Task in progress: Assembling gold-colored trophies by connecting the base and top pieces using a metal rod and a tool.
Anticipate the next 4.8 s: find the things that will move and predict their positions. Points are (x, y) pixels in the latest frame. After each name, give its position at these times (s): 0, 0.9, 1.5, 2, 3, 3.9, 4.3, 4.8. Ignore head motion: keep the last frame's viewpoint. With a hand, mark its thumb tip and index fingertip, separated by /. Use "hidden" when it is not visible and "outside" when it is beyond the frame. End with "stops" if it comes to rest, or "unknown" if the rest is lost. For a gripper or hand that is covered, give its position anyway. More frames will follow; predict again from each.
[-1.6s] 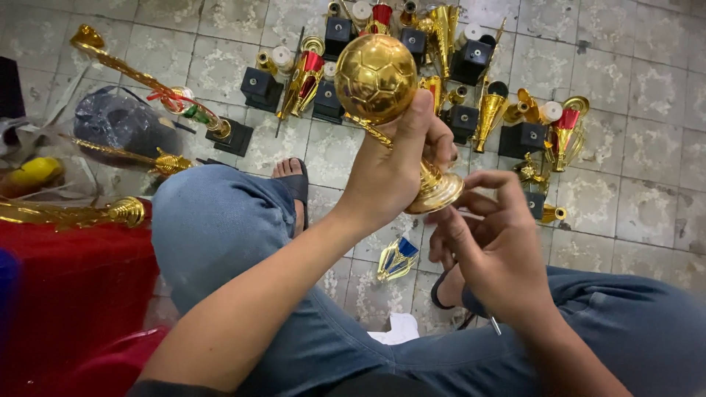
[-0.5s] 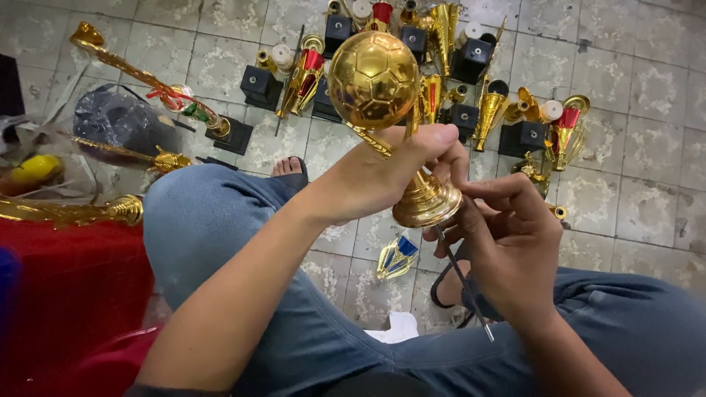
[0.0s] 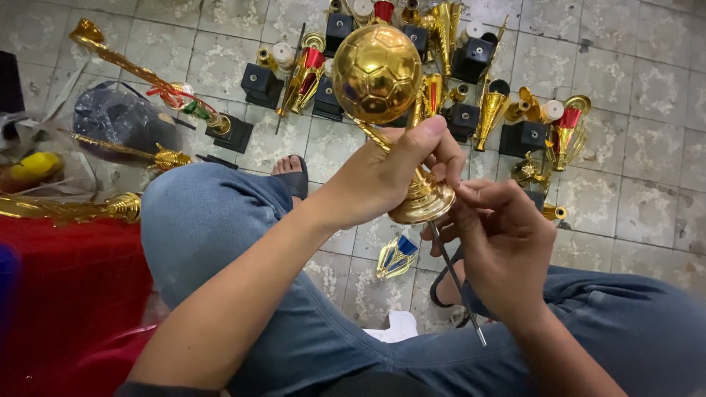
gold soccer-ball trophy top with metal rod: (393, 117) (397, 120) (405, 124) (381, 117) (369, 169) stops
left hand: (435, 123)/(453, 186) (419, 111)/(440, 184) (433, 125)/(436, 196) (400, 110)/(423, 162) (384, 153)/(405, 186) (380, 190)/(408, 188) (388, 188)/(406, 184) (393, 203)/(401, 180)
right hand: (451, 209)/(460, 201) (447, 206)/(454, 185) (448, 225)/(449, 207) (459, 201)/(454, 212) (422, 219)/(424, 238) (411, 210)/(404, 214) (412, 210)/(402, 217) (407, 215)/(402, 219)

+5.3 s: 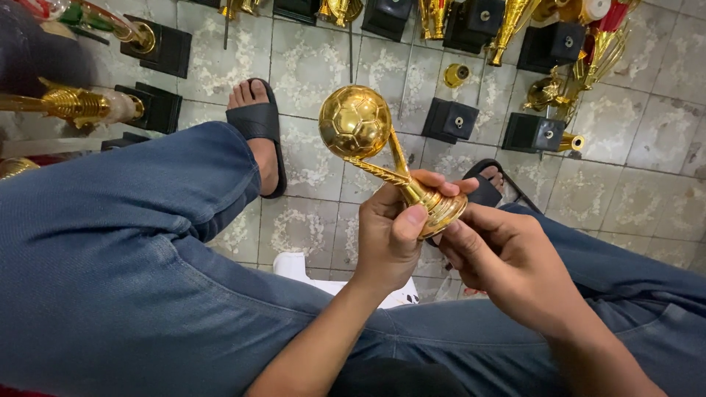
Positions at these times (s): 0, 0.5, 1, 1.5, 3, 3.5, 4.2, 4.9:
gold soccer-ball trophy top with metal rod: (382, 153) (385, 156) (388, 159) (391, 155) (414, 135) stops
left hand: (420, 215)/(439, 183) (426, 217)/(443, 189) (434, 216)/(445, 193) (432, 211)/(447, 186) (434, 189)/(456, 163) (435, 189)/(455, 163) (432, 186)/(456, 166) (436, 192)/(461, 172)
right hand: (451, 228)/(443, 251) (446, 240)/(431, 246) (449, 237)/(435, 251) (444, 240)/(435, 231) (456, 225)/(446, 234) (452, 228)/(448, 223) (455, 228)/(443, 220) (449, 225)/(456, 216)

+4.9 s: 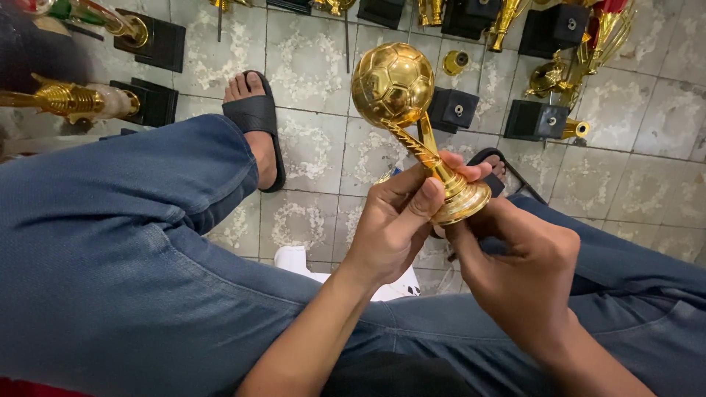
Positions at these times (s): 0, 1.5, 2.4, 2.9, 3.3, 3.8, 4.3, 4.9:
gold soccer-ball trophy top with metal rod: (414, 128) (324, 134) (309, 91) hidden hidden hidden hidden hidden
blue and gold trophy cup body: (390, 175) (390, 175) (645, 233) hidden outside outside outside outside
left hand: (437, 185)/(464, 164) (328, 126)/(347, 127) (307, 100)/(333, 94) unknown
right hand: (451, 220)/(458, 211) (412, 176)/(425, 172) (606, 247)/(545, 168) outside outside/(629, 322) outside/(615, 368) outside/(629, 374) outside/(503, 393)

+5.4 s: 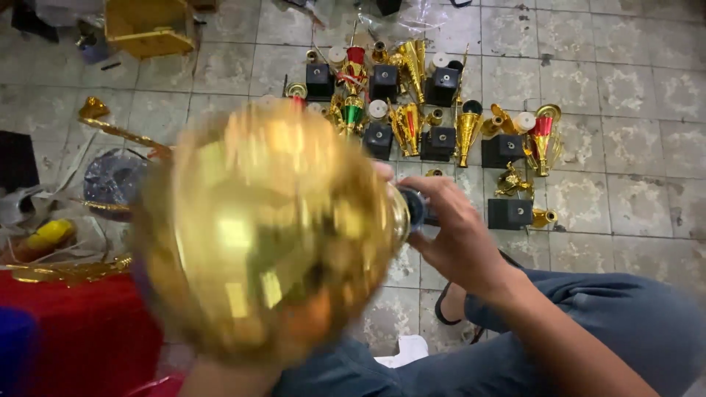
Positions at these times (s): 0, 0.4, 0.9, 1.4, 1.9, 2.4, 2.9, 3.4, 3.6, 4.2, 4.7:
gold soccer-ball trophy top with metal rod: (289, 229) (322, 306) (348, 312) (400, 125) (408, 131) (426, 112) (415, 119) (398, 119) (400, 121) (397, 125) (397, 118)
blue and gold trophy cup body: (417, 212) (425, 211) (427, 211) (429, 235) (438, 237) (446, 227) (444, 217) (446, 222) (445, 229) (445, 241) (445, 225)
left hand: (279, 185)/(328, 155) (394, 269)/(397, 251) (412, 267)/(418, 247) (410, 171)/(423, 162) (418, 179)/(432, 175) (432, 186)/(439, 152) (423, 174)/(443, 154) (412, 167)/(434, 142) (407, 167)/(434, 152) (402, 174)/(434, 152) (392, 162)/(435, 131)
right hand: (401, 227)/(400, 180) (412, 221)/(419, 180) (413, 225)/(419, 180) (423, 257)/(434, 193) (427, 259)/(436, 191) (430, 237)/(445, 179) (425, 226)/(451, 168) (419, 234)/(453, 168) (424, 239)/(449, 167) (428, 253)/(440, 174) (425, 240)/(444, 164)

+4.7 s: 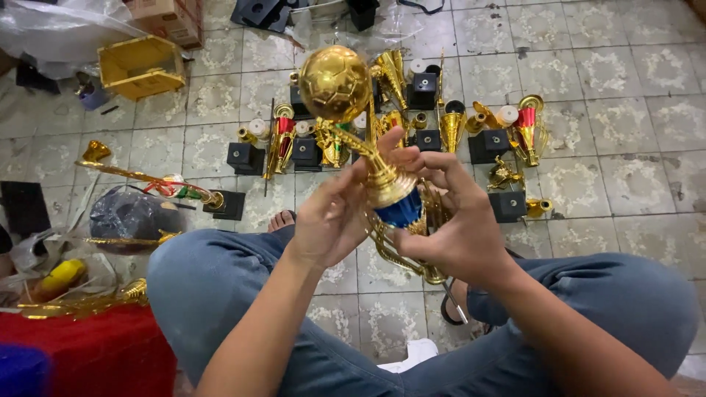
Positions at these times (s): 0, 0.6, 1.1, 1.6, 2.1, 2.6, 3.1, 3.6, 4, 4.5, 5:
gold soccer-ball trophy top with metal rod: (356, 127) (358, 131) (346, 128) (351, 124) (357, 116) (253, 121) (227, 128) (210, 122) (204, 161) (255, 179) (293, 172)
blue and gold trophy cup body: (407, 225) (399, 220) (392, 220) (392, 220) (392, 214) (303, 164) (291, 167) (285, 155) (279, 155) (332, 168) (368, 156)
small gold flared trophy stem: (423, 172) (423, 172) (423, 172) (423, 172) (423, 172) (423, 172) (420, 171) (400, 149) (452, 56) (492, 147) (441, 145)
left hand: (355, 169)/(397, 135) (348, 163)/(397, 165) (336, 157)/(389, 166) (358, 156)/(384, 160) (400, 177)/(393, 145) (306, 124)/(282, 116) (265, 145)/(248, 137) (233, 124)/(252, 131) (216, 136)/(249, 130) (276, 143)/(308, 137) (307, 137)/(344, 133)
right hand: (399, 241)/(408, 166) (386, 234)/(406, 172) (378, 233)/(400, 165) (374, 233)/(388, 159) (387, 219)/(419, 138) (428, 128)/(430, 128) (428, 177)/(434, 166) (407, 153)/(411, 147) (448, 93)/(437, 44) (473, 169)/(532, 98) unknown

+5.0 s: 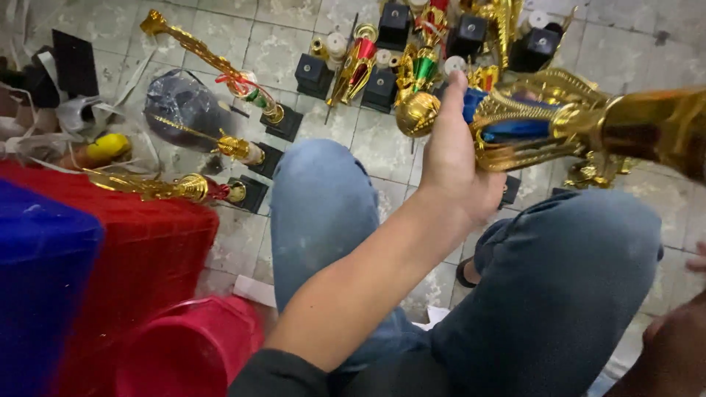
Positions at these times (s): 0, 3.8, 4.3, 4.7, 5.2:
gold soccer-ball trophy top with metal rod: (422, 114) hidden hidden hidden (519, 95)
blue and gold trophy cup body: (524, 119) hidden hidden hidden (518, 149)
small gold flared trophy stem: (660, 132) hidden hidden hidden (529, 208)
black smartphone: hidden (520, 349) (505, 354) (515, 367) (515, 367)

